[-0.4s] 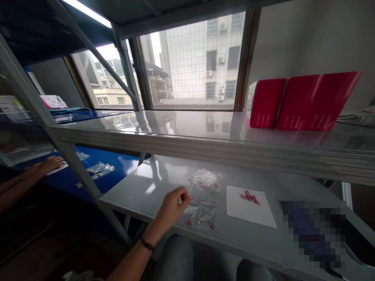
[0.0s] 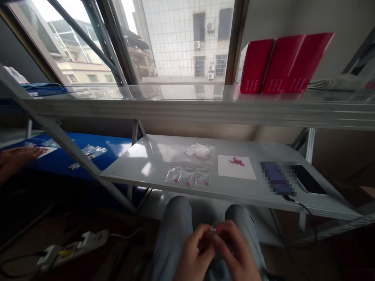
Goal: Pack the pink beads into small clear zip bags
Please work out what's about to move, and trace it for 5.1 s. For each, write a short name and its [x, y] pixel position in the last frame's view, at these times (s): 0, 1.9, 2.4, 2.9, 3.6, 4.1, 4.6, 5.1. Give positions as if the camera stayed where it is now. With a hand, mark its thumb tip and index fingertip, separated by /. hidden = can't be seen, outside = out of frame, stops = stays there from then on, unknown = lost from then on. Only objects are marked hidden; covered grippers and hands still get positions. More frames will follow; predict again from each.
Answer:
small clear zip bag: [213, 233] hidden outside [219, 255] [230, 168] [226, 171] stops

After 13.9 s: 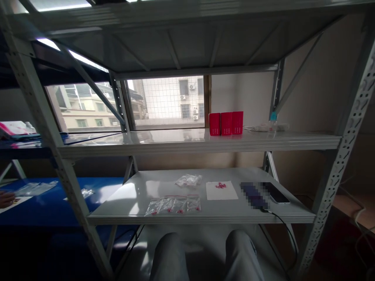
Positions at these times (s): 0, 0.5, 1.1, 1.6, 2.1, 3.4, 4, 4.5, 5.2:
small clear zip bag: hidden hidden [213, 214] [211, 191] [212, 192] [212, 193] [211, 192] [212, 191] [217, 195]

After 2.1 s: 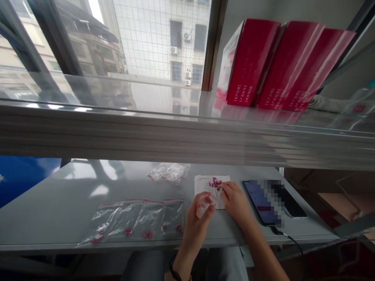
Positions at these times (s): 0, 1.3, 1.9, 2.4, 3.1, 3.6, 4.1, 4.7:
small clear zip bag: [204, 205] [205, 208] [203, 206] [206, 206] [213, 212] stops
left hand: [212, 203]/[211, 196] [214, 205]/[212, 198] [212, 203]/[211, 198] [213, 204]/[211, 197] [223, 214]/[221, 203] stops
right hand: [224, 190]/[217, 188] [220, 188]/[217, 192] [221, 188]/[219, 192] [221, 186]/[219, 189] [219, 185]/[214, 185] [219, 190]/[211, 188] [221, 191]/[216, 189] [216, 187]/[212, 189]

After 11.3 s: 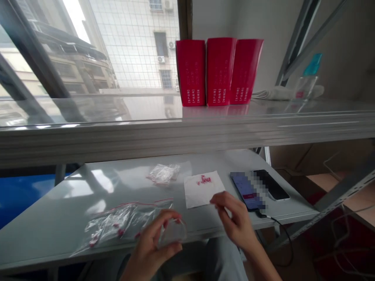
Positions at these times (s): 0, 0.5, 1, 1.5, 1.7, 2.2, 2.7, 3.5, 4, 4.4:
small clear zip bag: [172, 233] [190, 200] [193, 202] [193, 201] [193, 201] [193, 202] [197, 201] [190, 199] [188, 200] [180, 201]
left hand: [181, 240]/[178, 216] [197, 198]/[196, 192] [200, 201]/[198, 194] [200, 202]/[196, 192] [199, 202]/[196, 192] [199, 201]/[196, 192] [203, 201]/[199, 193] [193, 194]/[191, 192] [189, 194]/[189, 192] [180, 193]/[182, 191]
right hand: [216, 207]/[204, 206] [215, 186]/[207, 184] [211, 182]/[207, 183] [210, 181]/[207, 183] [211, 182]/[208, 184] [210, 181]/[209, 185] [206, 185]/[204, 189] [208, 205]/[204, 201] [199, 217]/[196, 218] [202, 207]/[198, 206]

